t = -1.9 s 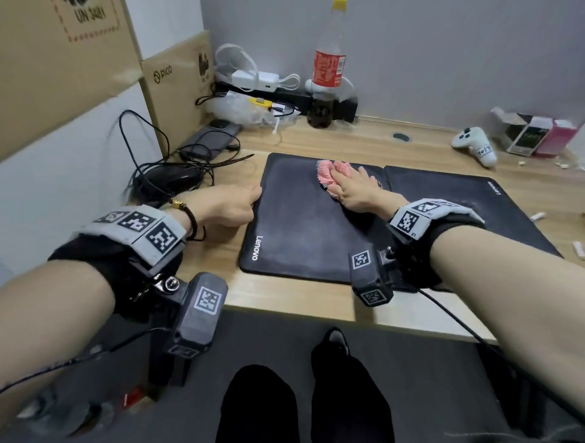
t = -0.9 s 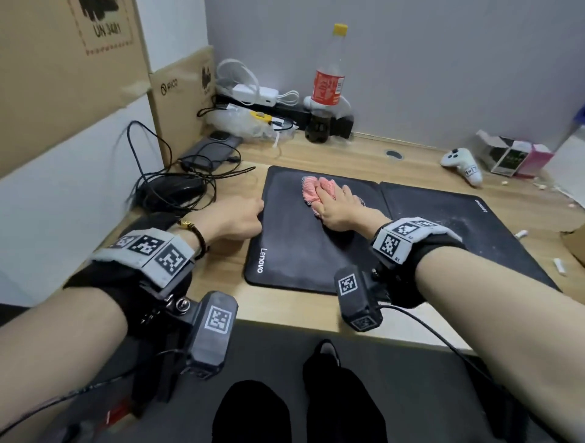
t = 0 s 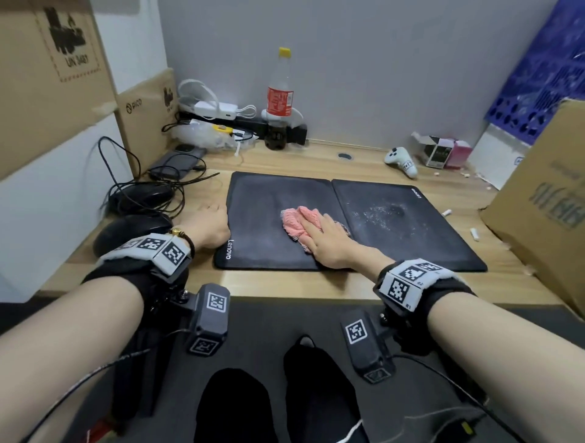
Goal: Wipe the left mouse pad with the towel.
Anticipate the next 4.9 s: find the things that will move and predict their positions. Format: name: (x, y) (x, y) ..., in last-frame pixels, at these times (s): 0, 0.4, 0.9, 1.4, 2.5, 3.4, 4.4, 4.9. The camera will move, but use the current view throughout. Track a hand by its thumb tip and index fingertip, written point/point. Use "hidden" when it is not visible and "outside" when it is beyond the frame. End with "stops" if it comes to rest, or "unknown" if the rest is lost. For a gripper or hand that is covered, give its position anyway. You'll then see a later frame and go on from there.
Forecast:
pink checkered towel: (302, 224) (251, 227) (310, 234) (229, 241) (301, 176) (226, 229) (303, 185) (270, 191)
left hand: (225, 227)/(224, 216) (214, 226)/(220, 218) (221, 221)/(219, 221) (216, 225)/(223, 224) (227, 201)/(227, 200) (216, 216)/(224, 213) (228, 199)/(236, 189) (224, 202)/(226, 185)
right hand: (302, 236)/(297, 213) (255, 241)/(252, 220) (313, 248)/(307, 224) (229, 255)/(226, 237) (300, 182)/(305, 171) (222, 245)/(222, 229) (303, 191)/(306, 181) (272, 202)/(273, 186)

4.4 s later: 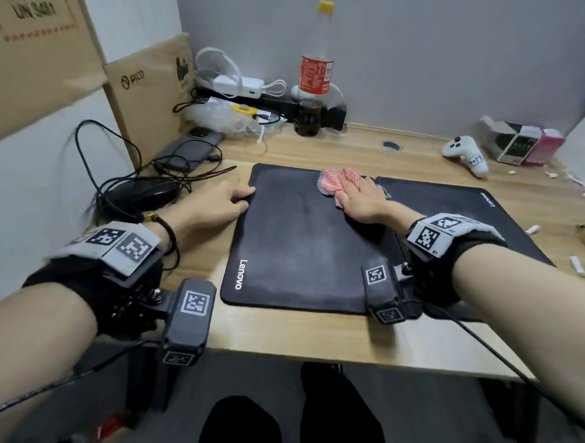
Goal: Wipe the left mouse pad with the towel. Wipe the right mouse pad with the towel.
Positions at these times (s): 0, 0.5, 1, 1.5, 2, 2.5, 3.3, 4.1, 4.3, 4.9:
pink checkered towel: (338, 183) (297, 190) (298, 245) (515, 244) (474, 269) (426, 239) (404, 213) (390, 198) (377, 182) (433, 233)
left hand: (244, 201)/(255, 187) (239, 204)/(244, 182) (243, 220)/(249, 191) (337, 231)/(335, 192) (400, 253)/(366, 204) (426, 282)/(371, 201) (416, 274)/(366, 197) (415, 265)/(376, 192) (403, 257)/(380, 195) (423, 264)/(392, 211)
right hand: (338, 192)/(342, 177) (299, 205)/(301, 184) (329, 245)/(306, 229) (509, 248)/(519, 245) (479, 263)/(474, 252) (421, 249)/(425, 239) (405, 217)/(411, 215) (388, 205)/(396, 196) (375, 189)/(384, 183) (431, 239)/(437, 215)

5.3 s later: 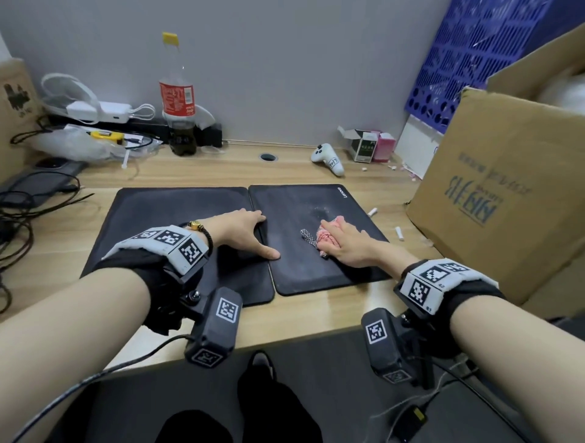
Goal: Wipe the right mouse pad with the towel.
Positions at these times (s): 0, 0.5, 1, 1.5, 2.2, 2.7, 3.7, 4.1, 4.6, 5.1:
pink checkered towel: (325, 237) (301, 193) (322, 227) (303, 208) (319, 190) (272, 198) (313, 232) (305, 230) (300, 214) (312, 225)
left hand: (279, 255)/(263, 213) (278, 255)/(268, 211) (279, 255)/(255, 210) (280, 258)/(266, 209) (277, 256)/(266, 203) (276, 257)/(265, 200) (278, 256)/(259, 218) (276, 256)/(261, 222) (279, 246)/(260, 210) (257, 223)/(251, 225)
right hand: (319, 243)/(322, 222) (295, 196)/(300, 187) (318, 234)/(332, 208) (301, 214)/(314, 208) (311, 193)/(324, 194) (269, 205)/(278, 193) (318, 239)/(305, 228) (309, 237)/(309, 232) (306, 220)/(309, 212) (314, 235)/(320, 231)

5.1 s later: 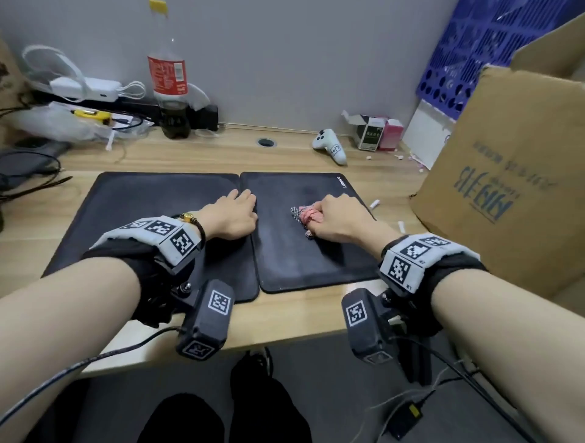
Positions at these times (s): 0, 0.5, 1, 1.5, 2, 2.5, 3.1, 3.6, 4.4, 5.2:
pink checkered towel: (309, 216) (335, 221) (325, 179) (262, 177) (327, 184) (316, 218) (281, 248) (265, 225) (250, 193) (250, 179)
left hand: (249, 212)/(243, 214) (248, 211)/(245, 205) (256, 199)/(254, 189) (267, 215)/(254, 182) (266, 214)/(253, 186) (251, 230)/(252, 208) (240, 224)/(251, 214) (235, 218)/(225, 174) (224, 205)/(223, 191) (229, 206)/(236, 186)
right hand: (310, 227)/(318, 223) (331, 227)/(346, 230) (324, 180)/(336, 182) (261, 180)/(261, 187) (326, 188)/(330, 182) (314, 229)/(313, 220) (277, 259)/(270, 240) (259, 235)/(259, 225) (252, 198)/(251, 198) (252, 186)/(251, 189)

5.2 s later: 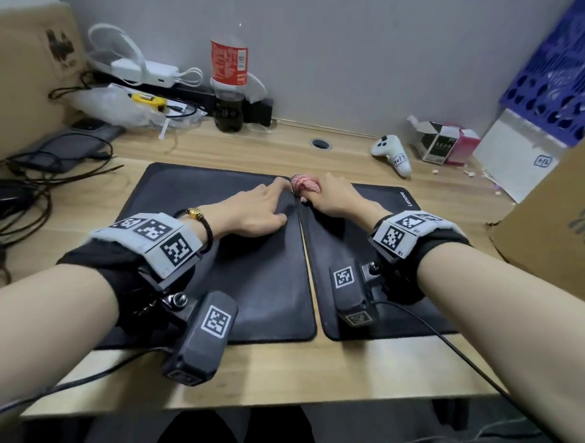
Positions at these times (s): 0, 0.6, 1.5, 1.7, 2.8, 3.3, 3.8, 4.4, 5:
pink checkered towel: (304, 185) (386, 196) (344, 260) (380, 255) (420, 241) (391, 191) (417, 255) (380, 188) (377, 245)
left hand: (281, 216)/(290, 194) (320, 237)/(317, 225) (309, 242)/(306, 226) (308, 242)/(302, 227) (305, 232)/(316, 208) (313, 223)/(319, 203) (312, 238)/(311, 223) (315, 217)/(317, 206) (312, 225)/(318, 212)
right hand: (305, 194)/(303, 197) (375, 200)/(378, 199) (338, 267)/(335, 248) (374, 267)/(363, 241) (412, 247)/(415, 239) (385, 197)/(388, 201) (411, 262)/(418, 250) (374, 195)/(382, 195) (370, 253)/(377, 243)

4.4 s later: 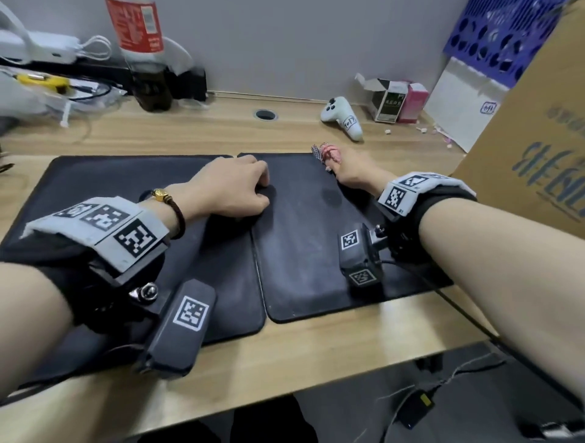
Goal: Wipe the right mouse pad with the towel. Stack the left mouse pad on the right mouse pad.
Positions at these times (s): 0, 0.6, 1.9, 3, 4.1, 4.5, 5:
pink checkered towel: (329, 154) (326, 215) (302, 205) (312, 194) (419, 174) stops
black Lenovo mouse pad: (142, 245) (142, 245) (142, 245) (142, 245) (127, 247) (112, 259) outside
left hand: (261, 195)/(263, 182) (257, 205)/(264, 189) (252, 197)/(269, 190) (257, 221)/(267, 204) (31, 229)/(31, 198) (11, 237)/(19, 224) outside
right hand: (326, 163)/(335, 163) (324, 226)/(331, 213) (300, 215)/(306, 200) (317, 207)/(320, 195) (244, 213)/(257, 219) (235, 226)/(242, 218) (168, 237)/(170, 245)

